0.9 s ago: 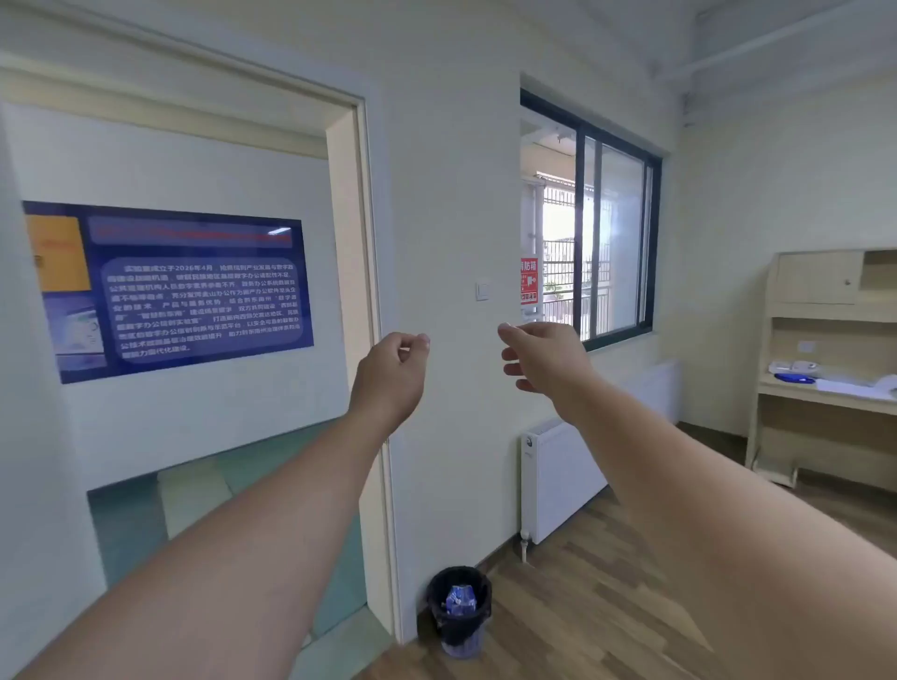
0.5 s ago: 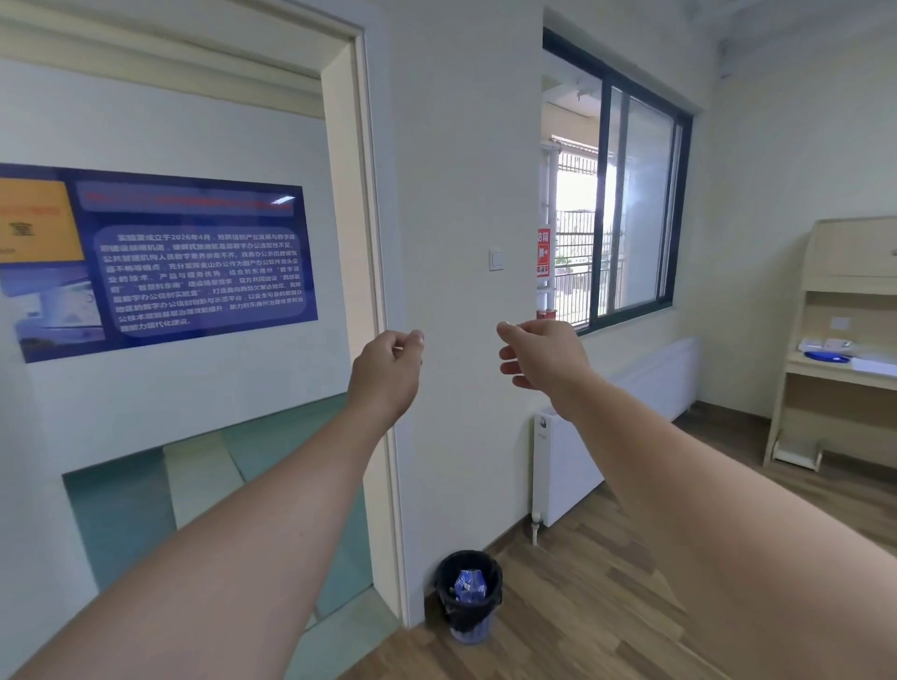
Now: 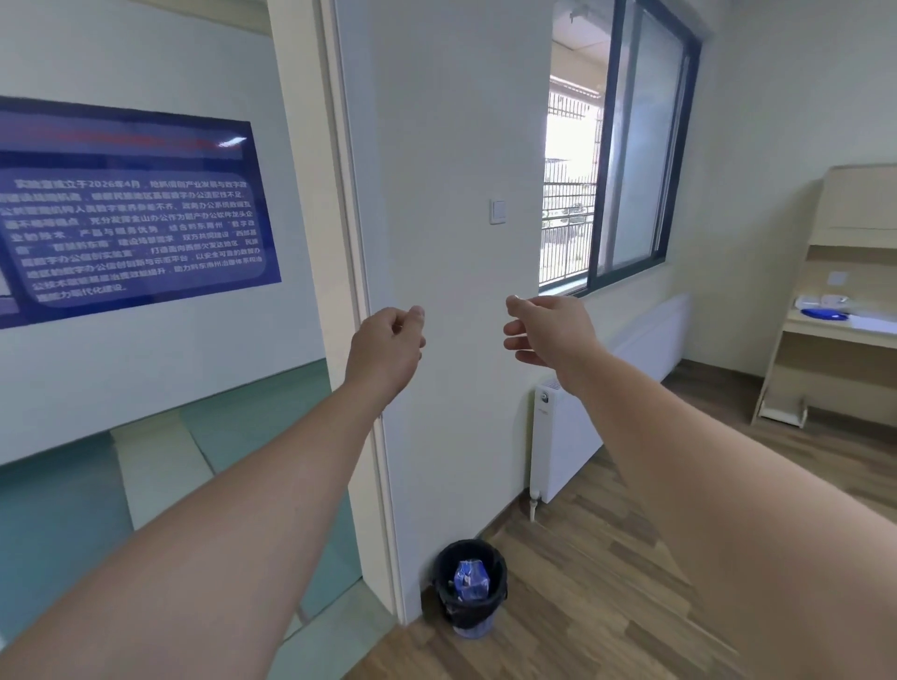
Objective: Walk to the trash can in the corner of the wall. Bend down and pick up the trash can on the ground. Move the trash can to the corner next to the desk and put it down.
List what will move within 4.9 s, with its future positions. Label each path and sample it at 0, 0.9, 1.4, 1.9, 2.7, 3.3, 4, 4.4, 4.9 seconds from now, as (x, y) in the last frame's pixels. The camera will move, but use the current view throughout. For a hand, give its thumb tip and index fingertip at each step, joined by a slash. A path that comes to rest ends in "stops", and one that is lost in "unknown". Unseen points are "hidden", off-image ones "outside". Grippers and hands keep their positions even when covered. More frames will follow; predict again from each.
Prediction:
small trash can with black liner: (469, 586) (469, 586) (469, 586) (469, 586) (473, 582) (499, 487) (561, 363) (599, 351) (649, 323)
left hand: (414, 306)/(420, 331) (454, 350)/(456, 363) (444, 418)/(447, 426) (443, 504)/(447, 508) (438, 567)/(442, 567) (463, 460)/(460, 465) (521, 329)/(518, 335) (565, 310)/(559, 316) (614, 289)/(608, 292)
right hand: (511, 299)/(507, 315) (497, 344)/(496, 350) (477, 417)/(475, 425) (485, 508)/(484, 515) (505, 570)/(502, 577) (534, 479)/(532, 489) (597, 347)/(599, 349) (641, 335)/(645, 342) (690, 306)/(696, 311)

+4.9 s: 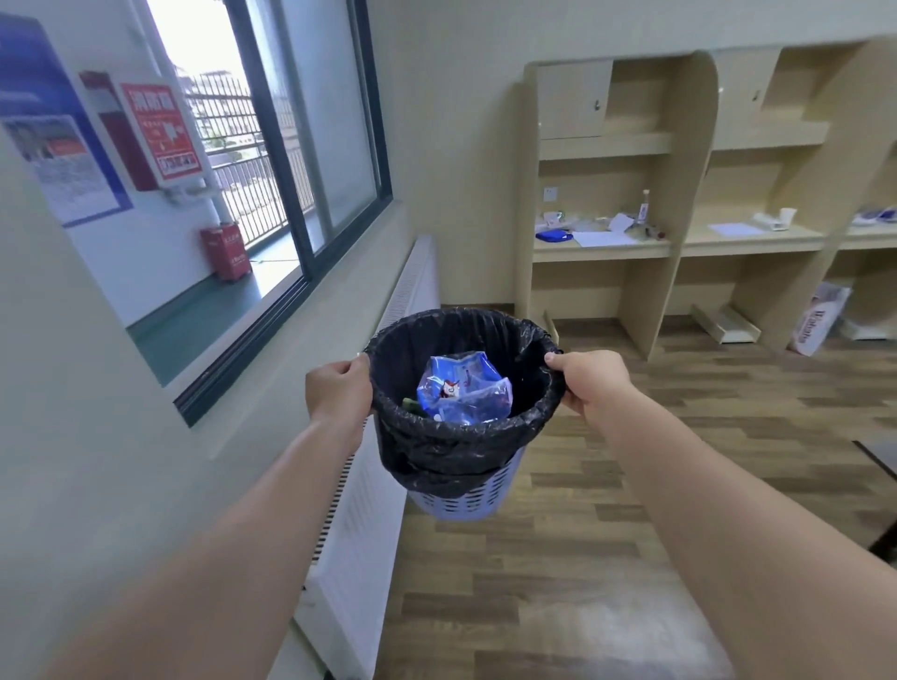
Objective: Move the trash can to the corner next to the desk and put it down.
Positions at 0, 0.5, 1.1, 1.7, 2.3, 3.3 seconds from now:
small trash can with black liner: (462, 409) (464, 307) (491, 246) (486, 223) (478, 215) (481, 296)
left hand: (361, 359)/(350, 383) (402, 273)/(398, 284) (449, 226)/(446, 230) (452, 208)/(452, 212) (450, 204)/(453, 209) (463, 297)/(467, 291)
right hand: (540, 360)/(549, 363) (520, 281)/(526, 285) (528, 231)/(532, 236) (515, 211)/(517, 211) (501, 208)/(503, 209) (500, 298)/(500, 301)

